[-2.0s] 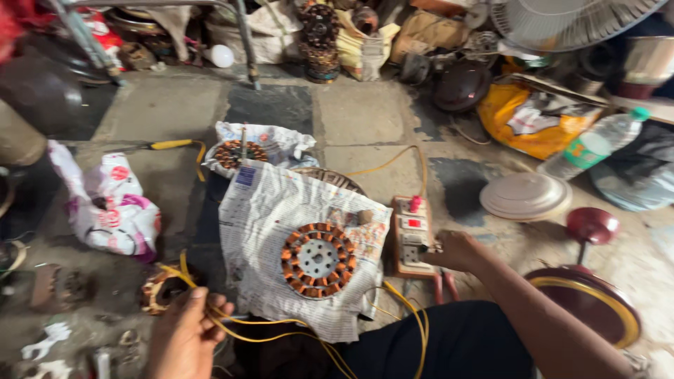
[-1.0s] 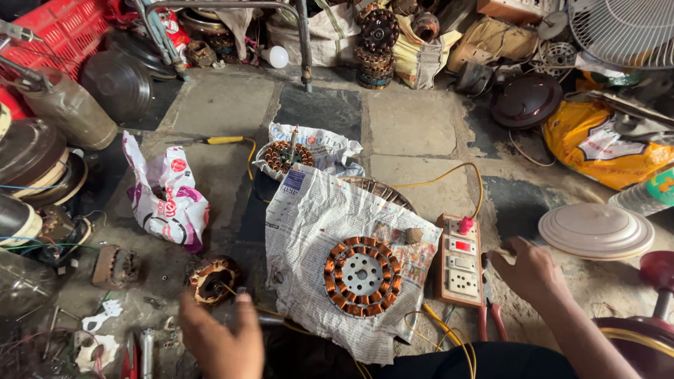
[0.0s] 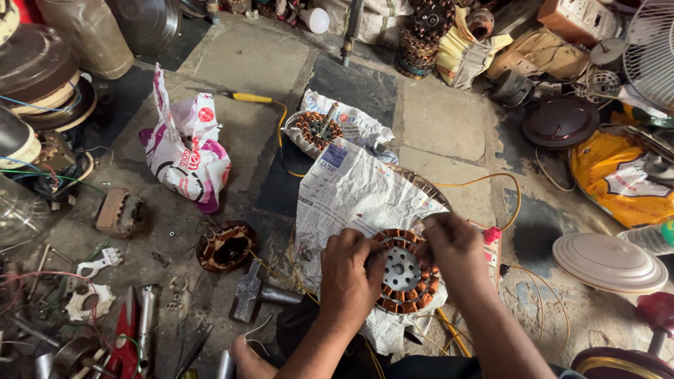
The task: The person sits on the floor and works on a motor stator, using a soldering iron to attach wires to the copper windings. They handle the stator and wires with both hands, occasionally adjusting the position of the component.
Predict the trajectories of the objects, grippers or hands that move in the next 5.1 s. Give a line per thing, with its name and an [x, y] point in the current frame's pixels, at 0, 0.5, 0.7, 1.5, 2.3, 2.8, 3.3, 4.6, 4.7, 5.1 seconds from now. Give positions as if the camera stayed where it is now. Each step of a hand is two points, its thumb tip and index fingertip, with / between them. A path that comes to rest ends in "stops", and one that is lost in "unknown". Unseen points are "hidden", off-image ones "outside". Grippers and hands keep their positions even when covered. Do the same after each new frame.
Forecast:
left hand: [383, 257]/[379, 249] [385, 257]/[380, 249] [387, 258]/[382, 249] [382, 252]/[376, 245] [378, 249]/[376, 241] [381, 244]/[378, 240] [374, 235]/[371, 232] [371, 235]/[367, 232] [369, 231]/[367, 230] [329, 203]/[328, 202]
right hand: [420, 227]/[417, 228] [421, 231]/[419, 226] [400, 243]/[403, 240] [398, 255]/[394, 244] [389, 239]/[398, 242] [391, 239]/[394, 238] [409, 246]/[402, 230] [438, 209]/[438, 207] [458, 215]/[457, 210] [458, 240]/[459, 227]

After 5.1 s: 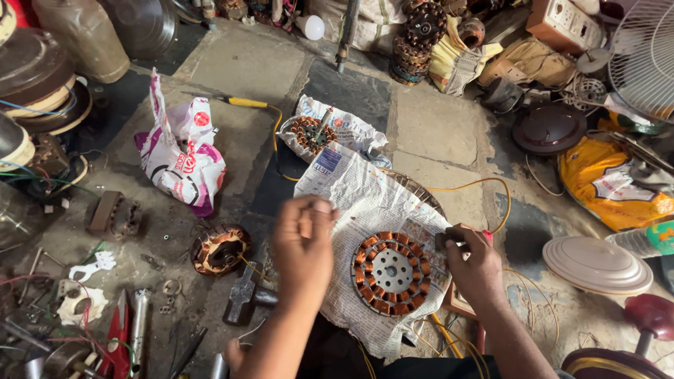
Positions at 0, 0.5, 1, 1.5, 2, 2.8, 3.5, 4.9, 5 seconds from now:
left hand: [323, 207]/[322, 205] [274, 210]/[271, 191] [355, 249]/[347, 237] [353, 239]/[349, 236] [358, 232]/[356, 230] [360, 234]/[360, 234] [358, 232]/[359, 229] stops
right hand: [450, 244]/[451, 231] [447, 240]/[450, 228] [375, 256]/[377, 233] [371, 232]/[370, 221] [367, 241]/[371, 237] [371, 239]/[373, 238] [371, 238]/[370, 233] [376, 234]/[379, 230] [377, 235]/[379, 229]

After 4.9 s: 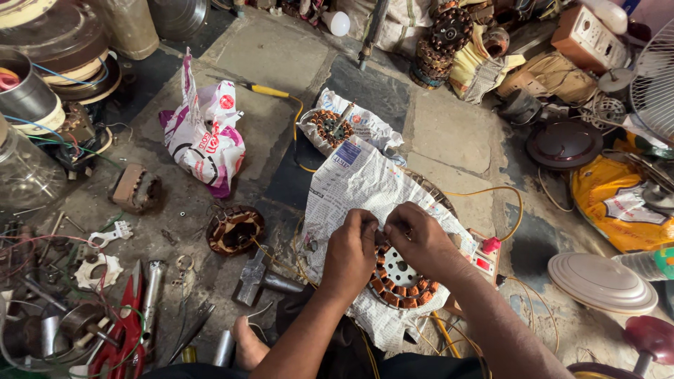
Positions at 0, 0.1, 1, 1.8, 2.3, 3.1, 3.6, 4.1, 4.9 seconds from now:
small brown piece of sandpaper: [455, 240] [455, 240] [455, 240] [455, 240] [455, 240] [455, 240] [459, 249] [409, 253] [423, 238]
left hand: [373, 224]/[371, 221] [372, 222]/[370, 220] [376, 250]/[369, 241] [387, 253]/[377, 250] [383, 258]/[377, 250] [384, 257]/[379, 253] [385, 253]/[376, 251] [384, 256]/[381, 248] [387, 256]/[383, 248]
right hand: [388, 230]/[391, 227] [388, 231]/[391, 225] [395, 252]/[397, 240] [398, 259]/[398, 246] [395, 251]/[399, 247] [393, 248]/[395, 246] [441, 247]/[448, 239] [406, 257]/[406, 248] [425, 266]/[426, 235]

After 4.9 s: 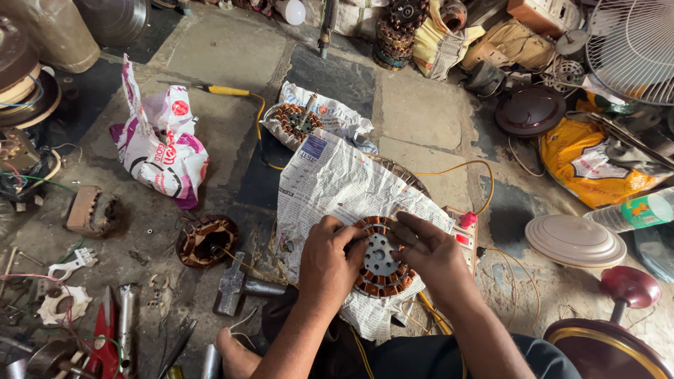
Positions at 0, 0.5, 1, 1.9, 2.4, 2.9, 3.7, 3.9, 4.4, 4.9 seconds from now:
small brown piece of sandpaper: [396, 222] [393, 233] [374, 229] [404, 241] [372, 233] [390, 227] [418, 217] [382, 234] [396, 241] [412, 234]
right hand: [404, 249]/[401, 217] [389, 236]/[393, 230] [375, 239]/[378, 234] [414, 245]/[413, 226] [378, 236]/[380, 217] [410, 229]/[418, 208] [412, 231]/[416, 216] [392, 241]/[390, 229] [404, 244]/[401, 234] [412, 236]/[414, 224]

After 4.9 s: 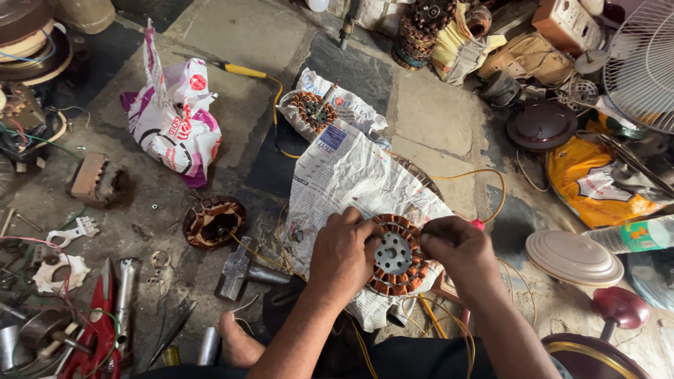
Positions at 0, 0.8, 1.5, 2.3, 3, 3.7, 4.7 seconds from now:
small brown piece of sandpaper: [423, 236] [386, 230] [392, 233] [400, 237] [412, 235] [403, 236] [404, 239]
right hand: [420, 238]/[423, 226] [393, 238]/[392, 226] [407, 240]/[411, 225] [402, 241]/[402, 231] [412, 239]/[415, 233] [404, 239]/[409, 233] [408, 246]/[407, 228]

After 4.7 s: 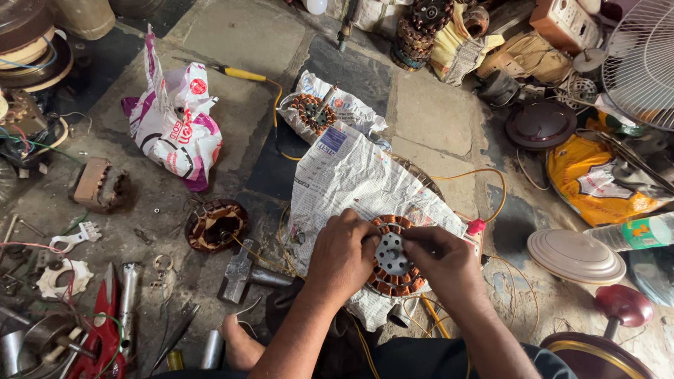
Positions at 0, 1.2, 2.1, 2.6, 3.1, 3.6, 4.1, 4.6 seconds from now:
right hand: [409, 246]/[408, 228] [394, 237]/[397, 221] [395, 243]/[393, 234] [393, 242]/[391, 232] [452, 240]/[443, 238] [426, 246]/[421, 239] [393, 291]/[401, 258] [403, 251]/[403, 239]

